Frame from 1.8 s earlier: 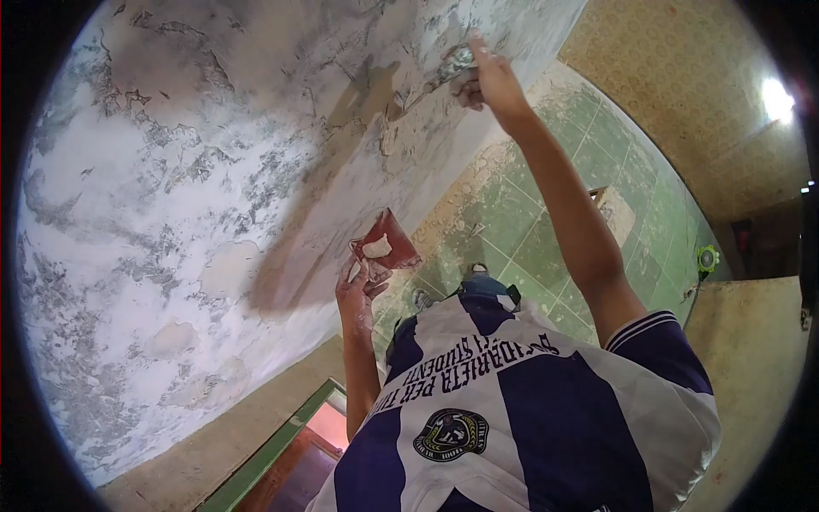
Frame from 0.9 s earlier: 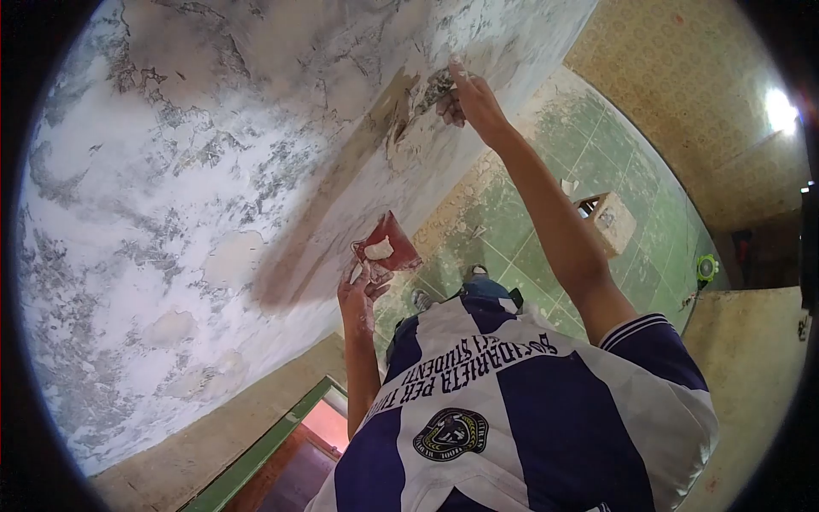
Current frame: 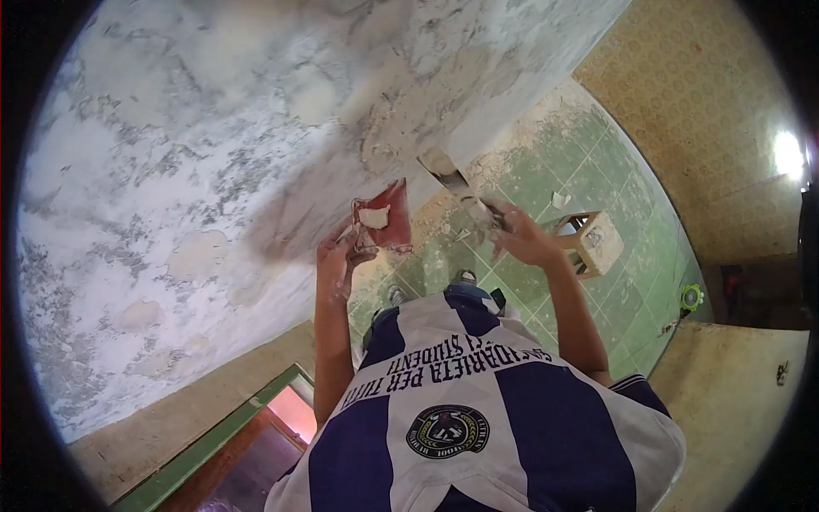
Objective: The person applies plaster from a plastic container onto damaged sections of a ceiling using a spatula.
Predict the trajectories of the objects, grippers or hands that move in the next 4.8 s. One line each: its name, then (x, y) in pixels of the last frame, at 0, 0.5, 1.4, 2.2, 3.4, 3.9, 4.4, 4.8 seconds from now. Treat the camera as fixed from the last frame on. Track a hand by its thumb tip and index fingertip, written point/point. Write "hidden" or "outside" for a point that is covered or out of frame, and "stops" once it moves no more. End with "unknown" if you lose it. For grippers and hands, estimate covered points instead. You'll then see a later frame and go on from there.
red plastic plaster holder: (383, 218) (410, 193) (437, 192) (378, 224) (357, 242) (364, 236) (376, 227) (385, 217)
metal putty knife: (463, 191) (494, 194) (495, 183) (470, 138) (408, 84) (432, 76) (439, 62) (478, 118)
left hand: (355, 230)/(360, 217) (383, 205)/(383, 188) (404, 208)/(399, 193) (357, 250)/(348, 237) (337, 267)/(333, 258) (343, 259)/(339, 249) (353, 249)/(348, 237) (361, 240)/(358, 229)
right hand: (489, 233)/(478, 200) (527, 209)/(520, 190) (526, 172)/(521, 179) (501, 137)/(488, 124) (412, 63)/(432, 65) (438, 54)/(458, 70) (449, 41)/(463, 58) (507, 130)/(502, 111)

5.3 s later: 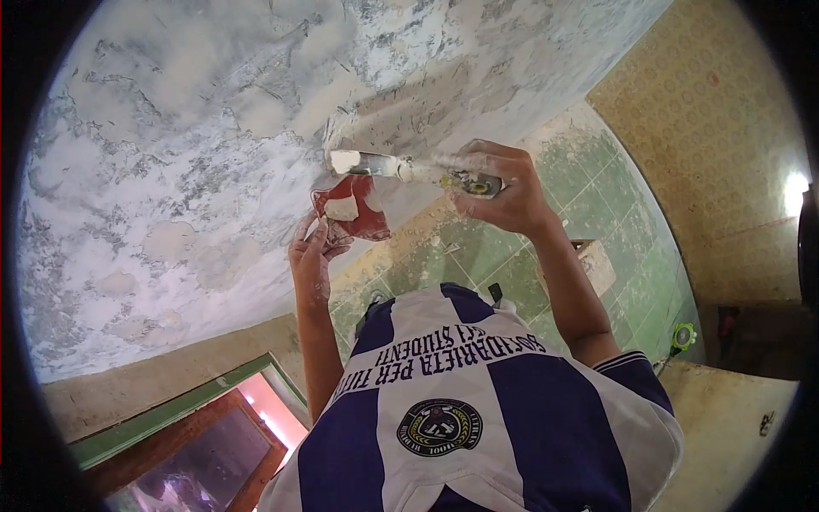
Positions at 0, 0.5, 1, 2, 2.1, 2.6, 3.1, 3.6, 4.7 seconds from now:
red plastic plaster holder: (352, 209) (357, 199) (359, 178) (345, 178) (348, 176) (357, 162) (355, 167) (354, 183) (396, 190)
metal putty knife: (412, 170) (425, 190) (403, 213) (419, 199) (415, 204) (397, 204) (399, 203) (412, 192) (489, 182)
left hand: (323, 226)/(321, 210) (326, 218)/(325, 204) (346, 215)/(337, 199) (327, 214)/(322, 198) (331, 214)/(325, 197) (345, 209)/(332, 189) (336, 213)/(323, 190) (328, 220)/(325, 197) (383, 225)/(372, 207)
right hand: (456, 194)/(448, 160) (454, 224)/(445, 202) (423, 241)/(422, 218) (446, 213)/(444, 197) (442, 218)/(439, 200) (417, 218)/(414, 205) (425, 215)/(422, 198) (445, 203)/(444, 177) (518, 199)/(515, 178)

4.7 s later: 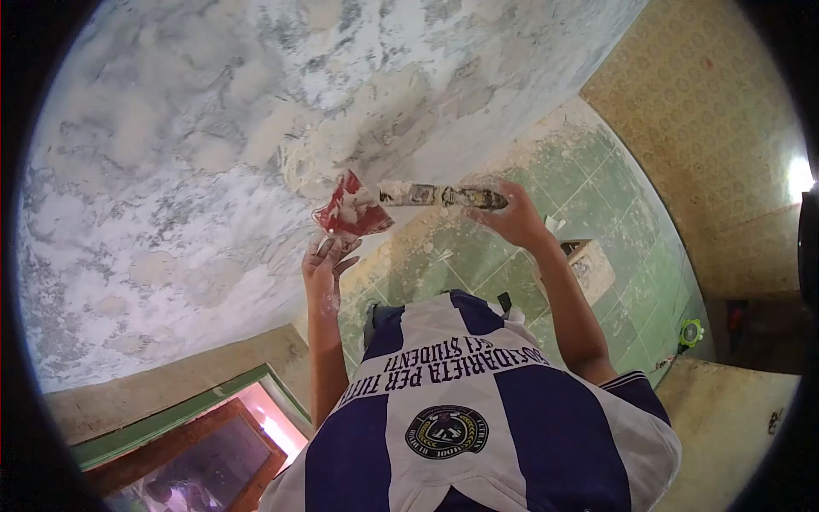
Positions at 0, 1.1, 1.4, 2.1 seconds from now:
red plastic plaster holder: (352, 209) (400, 168) (416, 172) (479, 223)
metal putty knife: (438, 196) (445, 89) (443, 92) (455, 98)
left hand: (338, 245)/(331, 226) (390, 192)/(384, 186) (419, 197)/(408, 193) (497, 246)/(476, 247)
right hand: (470, 212)/(467, 189) (463, 80)/(468, 82) (453, 89)/(455, 90) (474, 92)/(474, 95)

